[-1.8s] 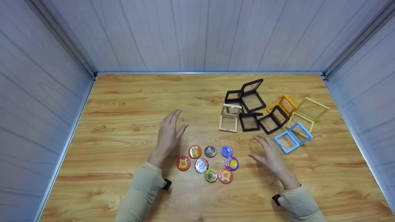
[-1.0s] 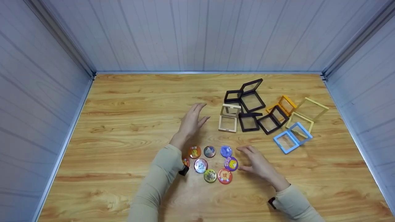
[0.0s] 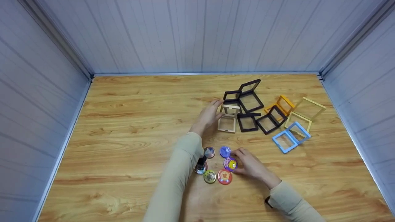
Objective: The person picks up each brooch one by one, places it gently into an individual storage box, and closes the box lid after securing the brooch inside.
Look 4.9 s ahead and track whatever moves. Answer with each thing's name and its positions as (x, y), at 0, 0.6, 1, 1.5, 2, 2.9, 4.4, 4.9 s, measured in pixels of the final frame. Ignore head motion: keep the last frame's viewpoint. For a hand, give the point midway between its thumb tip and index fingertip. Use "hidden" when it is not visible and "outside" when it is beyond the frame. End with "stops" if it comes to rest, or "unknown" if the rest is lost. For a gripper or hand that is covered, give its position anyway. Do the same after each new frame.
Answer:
beige hinged display box: (228, 119) (228, 120) (228, 120) (226, 121) (224, 123) (218, 127) stops
purple brooch with yellow cartoon: (230, 164) (230, 164) (230, 164) (232, 164) (233, 165) (229, 145) (220, 131) (219, 131)
left hand: (222, 106) (224, 107) (222, 109) (219, 110) (217, 113) (210, 117) stops
right hand: (229, 161) (228, 163) (228, 163) (229, 164) (231, 165) (228, 145) (217, 130) (217, 130)

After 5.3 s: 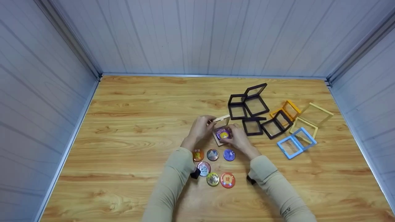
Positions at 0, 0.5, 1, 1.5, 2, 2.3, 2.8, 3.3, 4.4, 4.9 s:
beige hinged display box: (222, 130) (222, 130) (223, 131) (223, 133) (224, 134) (225, 133) (224, 134) (224, 134) (219, 131) (211, 128)
purple brooch with yellow cartoon: (223, 134) (223, 134) (223, 134) (223, 134) (223, 134) (223, 134) (223, 134) (224, 134) (219, 131) (211, 128)
left hand: (214, 120) (214, 120) (215, 121) (216, 126) (217, 134) (217, 138) (218, 140) (217, 141) (212, 135) (203, 131)
right hand: (221, 133) (226, 135) (228, 137) (229, 138) (229, 138) (228, 139) (228, 138) (228, 138) (240, 126) (251, 119)

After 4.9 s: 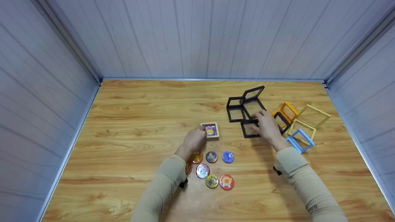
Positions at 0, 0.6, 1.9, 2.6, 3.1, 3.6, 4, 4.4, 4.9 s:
beige hinged display box: (210, 131) (198, 127) (165, 120) (154, 117) stops
purple brooch with yellow cartoon: (210, 131) (198, 127) (165, 120) (154, 117) stops
small black hinged display box: (251, 128) (251, 128) (243, 130) (235, 133) (231, 136) stops
left hand: (202, 134) (189, 130) (160, 123) (151, 123) (144, 121) (151, 117) (171, 126) (185, 136) (196, 151)
right hand: (249, 121) (254, 120) (245, 123) (237, 127) (233, 130) stops

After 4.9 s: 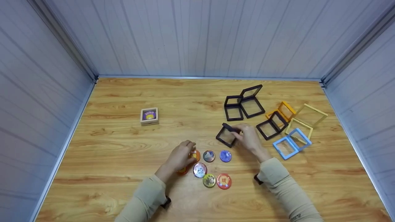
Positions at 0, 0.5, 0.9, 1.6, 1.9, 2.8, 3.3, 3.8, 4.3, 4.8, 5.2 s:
orange cartoon brooch: (194, 156) (195, 156) (195, 156) (208, 147) (216, 143) (228, 136) stops
left hand: (194, 150) (196, 154) (195, 155) (208, 145) (216, 141) (228, 133) (230, 133) (230, 133) (226, 134) (220, 138) (219, 138)

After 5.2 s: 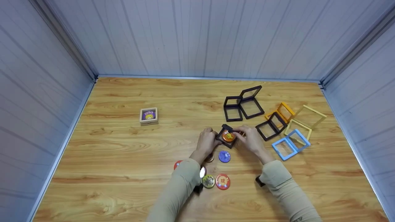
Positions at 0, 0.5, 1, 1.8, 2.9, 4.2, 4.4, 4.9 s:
small black hinged display box: (228, 136) (227, 136) (227, 135) (227, 135) (227, 136) (206, 131) (202, 130) (191, 125)
orange cartoon brooch: (228, 136) (228, 136) (228, 136) (227, 134) (227, 135) (206, 130) (202, 129) (191, 124)
left hand: (218, 138) (218, 139) (217, 139) (217, 136) (219, 138) (199, 134) (194, 132) (184, 129)
right hand: (231, 131) (228, 135) (226, 141) (225, 142) (237, 119) (234, 99) stops

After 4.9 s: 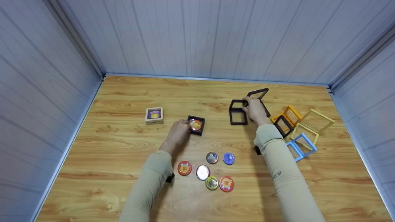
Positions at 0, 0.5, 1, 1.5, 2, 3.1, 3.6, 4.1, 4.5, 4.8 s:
small black hinged display box: (196, 125) (187, 121) (182, 117) (181, 116) stops
orange cartoon brooch: (196, 125) (187, 120) (182, 116) stops
small black hinged display box: (238, 112) (237, 115) (234, 119) (232, 124) (229, 132) stops
left hand: (188, 129) (180, 124) (175, 120) (174, 118) (173, 117) (197, 138) (209, 153) (212, 157) stops
right hand: (241, 102) (243, 104) (241, 110) (240, 116) (238, 123) stops

